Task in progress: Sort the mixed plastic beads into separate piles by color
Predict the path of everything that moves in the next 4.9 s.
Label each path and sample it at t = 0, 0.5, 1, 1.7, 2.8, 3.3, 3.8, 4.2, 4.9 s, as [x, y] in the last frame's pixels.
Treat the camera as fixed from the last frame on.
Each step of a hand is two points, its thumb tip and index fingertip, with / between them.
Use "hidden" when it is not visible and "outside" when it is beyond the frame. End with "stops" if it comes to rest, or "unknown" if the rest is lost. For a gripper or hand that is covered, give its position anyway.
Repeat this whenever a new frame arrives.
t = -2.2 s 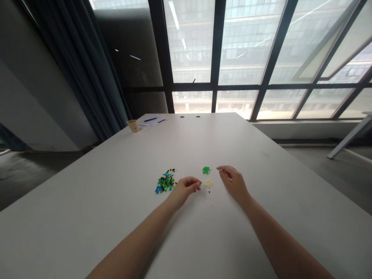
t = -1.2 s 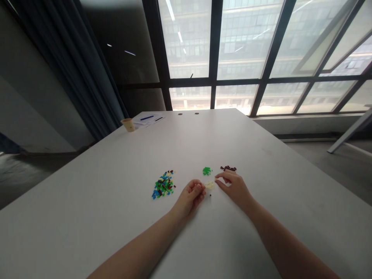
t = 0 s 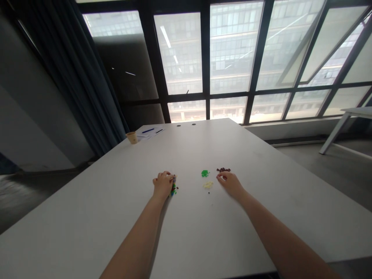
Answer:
small blue bead: hidden hidden [187, 177] [203, 188] [227, 180] hidden hidden hidden hidden
dark brown bead: hidden hidden hidden hidden hidden hidden hidden [192, 180] [205, 186]
left hand: [173, 179]/[175, 178] [173, 178]/[174, 179] [186, 179]/[188, 176] [202, 187]/[200, 175] [190, 180]/[188, 172] [176, 191]/[177, 185] [176, 186]/[179, 187] [191, 181]/[190, 180] [204, 187]/[203, 182]
right hand: [218, 177]/[216, 178] [219, 176]/[217, 177] [218, 177]/[216, 178] [205, 189]/[202, 187] [229, 181]/[227, 179] [229, 171]/[229, 172] [229, 172]/[228, 173] [227, 172]/[226, 174] [209, 185]/[205, 184]

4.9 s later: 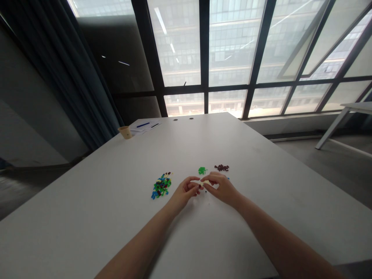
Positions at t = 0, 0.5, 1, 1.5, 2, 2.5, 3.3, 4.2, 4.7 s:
dark brown bead: [201, 185] [201, 185] [228, 167] hidden hidden hidden hidden hidden hidden
green bead: hidden hidden hidden hidden hidden [177, 177] [196, 186] [208, 171] [206, 170]
left hand: [200, 187]/[200, 180] [201, 188]/[199, 180] [197, 184]/[197, 179] [171, 168]/[170, 165] [170, 187]/[169, 184] [178, 178]/[177, 180] [193, 182]/[196, 184] [184, 186]/[185, 184] [170, 194]/[173, 190]
right hand: [205, 184]/[201, 183] [203, 186]/[200, 187] [231, 167]/[229, 167] [236, 164]/[233, 162] [231, 165]/[233, 171] [229, 165]/[231, 172] [213, 174]/[215, 181] [210, 172]/[208, 172] [207, 171]/[206, 170]

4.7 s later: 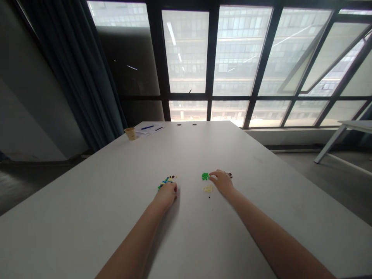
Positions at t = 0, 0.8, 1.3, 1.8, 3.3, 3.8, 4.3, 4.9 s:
small blue bead: hidden [187, 184] [200, 189] [203, 188] [232, 184] hidden hidden hidden
left hand: [174, 197]/[177, 194] [182, 186]/[185, 184] [199, 189]/[200, 187] [201, 191]/[201, 184] [163, 194]/[163, 187] [158, 195]/[160, 191] [157, 189]/[160, 187] [183, 183]/[182, 181]
right hand: [211, 177]/[209, 176] [217, 179]/[214, 180] [214, 182]/[211, 182] [212, 184]/[209, 185] [233, 184]/[231, 183] [232, 180]/[230, 181] stops

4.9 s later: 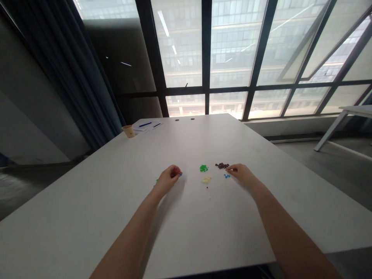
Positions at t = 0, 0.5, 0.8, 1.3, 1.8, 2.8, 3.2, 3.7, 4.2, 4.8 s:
blue bead: [181, 174] [198, 179] [200, 180] [202, 182] [214, 172] hidden hidden hidden hidden hidden
pale yellow bead: hidden hidden hidden hidden hidden hidden hidden hidden [185, 171] [198, 181]
left hand: [181, 175]/[180, 174] [197, 180]/[195, 173] [198, 181]/[197, 170] [199, 182]/[199, 172] [198, 183]/[200, 177] [168, 172]/[173, 172] [159, 176]/[164, 174] [160, 176]/[163, 176] [185, 171]/[185, 172] [199, 182]/[202, 182]
right hand: [228, 171]/[226, 171] [213, 175]/[209, 176] [207, 181]/[204, 180] [205, 182]/[203, 183] [217, 172]/[215, 174] [229, 168]/[234, 174] [229, 170]/[235, 174] [229, 170]/[235, 174] [227, 170]/[232, 174] [205, 184]/[201, 178]

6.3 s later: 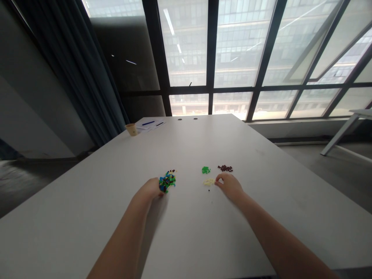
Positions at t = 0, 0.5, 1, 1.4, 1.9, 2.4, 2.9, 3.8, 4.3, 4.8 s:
blue bead: hidden hidden hidden [177, 182] [202, 183] [204, 183] [204, 183] [235, 175] [233, 179] hidden
left hand: [162, 195]/[161, 191] [162, 188]/[162, 189] [163, 187]/[164, 185] [176, 185]/[175, 184] [202, 188]/[201, 184] [204, 183]/[203, 186] [203, 184]/[203, 189] [188, 183]/[186, 185] [156, 180]/[155, 179] [158, 187]/[158, 185]
right hand: [216, 182]/[216, 182] [216, 179]/[215, 180] [218, 178]/[216, 178] [222, 172]/[221, 173] [222, 171]/[220, 172] [216, 176]/[213, 177] [210, 184]/[206, 181] [237, 175]/[236, 174] [236, 180]/[235, 179] [233, 170]/[232, 170]

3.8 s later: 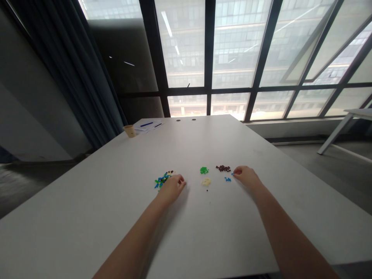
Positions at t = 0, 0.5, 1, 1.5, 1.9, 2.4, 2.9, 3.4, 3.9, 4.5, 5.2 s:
blue bead: hidden hidden hidden hidden [157, 180] [183, 173] [200, 183] [201, 183] [201, 187] [231, 179] [231, 179]
left hand: [187, 183]/[185, 185] [154, 181]/[153, 180] [156, 188]/[157, 186] [155, 186]/[155, 187] [154, 183]/[156, 183] [181, 175]/[182, 175] [196, 184]/[197, 181] [198, 184]/[198, 182] [200, 185]/[197, 177] [193, 179]/[189, 171] [161, 181]/[161, 181]
right hand: [235, 175]/[234, 174] [234, 180]/[233, 179] [231, 170]/[230, 170] [230, 170]/[229, 171] [229, 171]/[229, 172] [223, 173]/[222, 175] [208, 184]/[206, 184] [205, 186]/[202, 184] [204, 188]/[200, 186] [237, 178]/[234, 175] [237, 175]/[235, 174]

